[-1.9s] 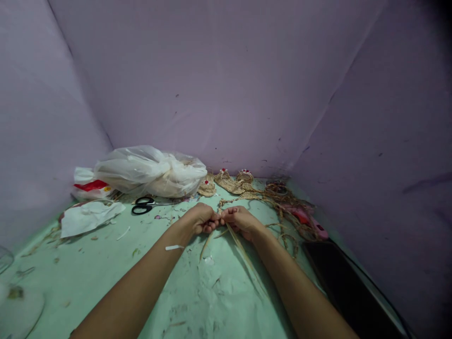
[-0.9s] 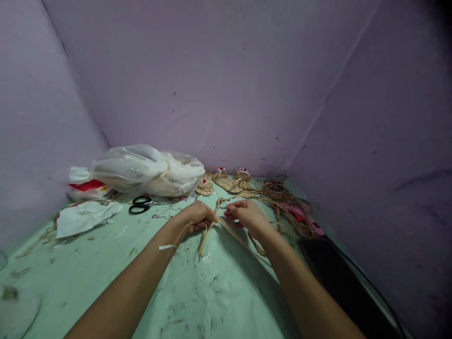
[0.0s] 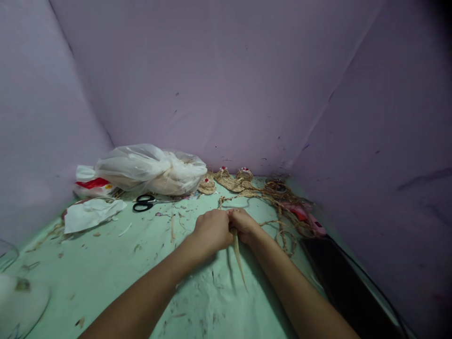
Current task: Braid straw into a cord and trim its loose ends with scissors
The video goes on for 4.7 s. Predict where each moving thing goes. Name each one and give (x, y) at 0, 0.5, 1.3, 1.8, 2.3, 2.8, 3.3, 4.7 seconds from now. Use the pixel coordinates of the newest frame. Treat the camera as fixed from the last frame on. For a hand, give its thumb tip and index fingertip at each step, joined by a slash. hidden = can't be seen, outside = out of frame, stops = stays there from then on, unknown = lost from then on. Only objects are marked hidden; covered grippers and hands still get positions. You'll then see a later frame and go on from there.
braided straw cord: (220, 205) (220, 214) (219, 214) (218, 217) (217, 213) (219, 205) (219, 212) (222, 217)
left hand: (226, 233)/(228, 228) (222, 222)/(221, 225) (218, 226)/(214, 222) (217, 225)/(214, 226) (210, 223)/(211, 226) unknown
right hand: (223, 221)/(225, 221) (222, 221)/(220, 221) (223, 242)/(219, 244) (219, 224)/(220, 225) (218, 220)/(226, 221) (222, 223)/(224, 223) (224, 224)/(226, 223) (226, 232)/(225, 235)

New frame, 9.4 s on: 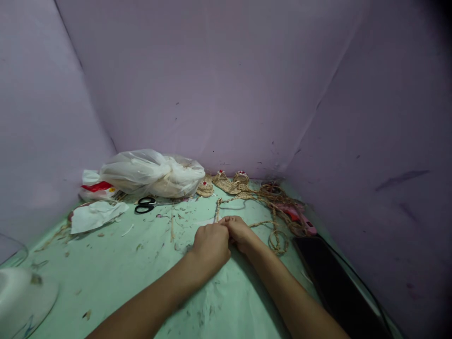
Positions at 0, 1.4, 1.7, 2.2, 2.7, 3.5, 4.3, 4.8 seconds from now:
right hand: (221, 229)/(220, 228) (222, 241)/(219, 240) (227, 223)/(224, 221) (219, 231)/(221, 232) (219, 233)/(220, 233) (223, 233)/(223, 236) (218, 231)/(216, 232) (216, 232)/(218, 234)

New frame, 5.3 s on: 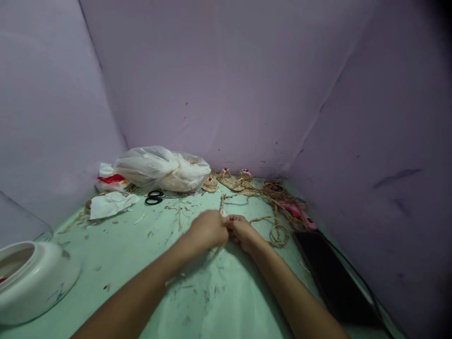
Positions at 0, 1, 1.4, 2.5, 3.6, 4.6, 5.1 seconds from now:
left hand: (221, 224)/(220, 226) (223, 219)/(222, 223) (221, 226)/(217, 226) (215, 222)/(217, 226) (218, 229)/(216, 227) (217, 230)/(218, 231) (227, 239)/(226, 237)
right hand: (223, 224)/(224, 226) (225, 234)/(222, 237) (228, 221)/(226, 220) (223, 227)/(225, 228) (226, 237)/(222, 238) (222, 228)/(225, 230) (225, 230)/(224, 229)

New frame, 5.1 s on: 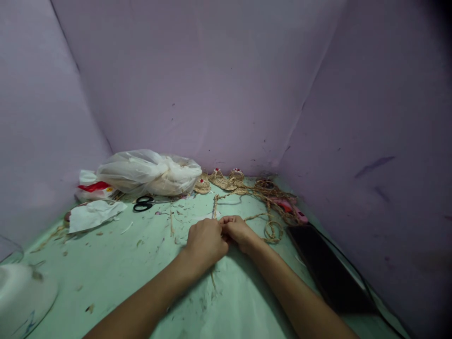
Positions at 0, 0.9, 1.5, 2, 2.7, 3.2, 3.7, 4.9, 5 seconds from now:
left hand: (221, 241)/(221, 239) (212, 226)/(215, 231) (215, 233)/(212, 234) (214, 233)/(212, 235) (215, 239)/(212, 238) (209, 224)/(212, 225) (212, 238)/(215, 239) (214, 237)/(214, 239) (215, 236)/(214, 238)

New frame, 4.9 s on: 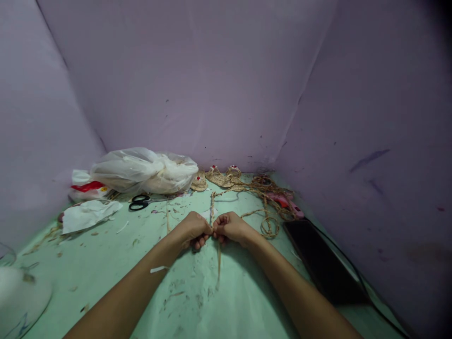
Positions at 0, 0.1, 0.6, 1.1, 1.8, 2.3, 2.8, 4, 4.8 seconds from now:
braided straw cord: (212, 213) (212, 213) (213, 212) (212, 212) (210, 212) (213, 215) (205, 214) (180, 234) (173, 268)
left hand: (211, 234)/(210, 236) (211, 233)/(210, 235) (213, 232)/(209, 233) (211, 230)/(207, 229) (212, 234)/(209, 232) (214, 235)/(209, 230) (199, 232)/(197, 232) unknown
right hand: (218, 233)/(215, 233) (219, 233)/(216, 234) (223, 239)/(222, 242) (216, 238)/(218, 240) (210, 183)/(214, 187) (213, 199)/(215, 205) (203, 186)/(214, 188) (242, 193)/(247, 200) (171, 264)/(164, 260)

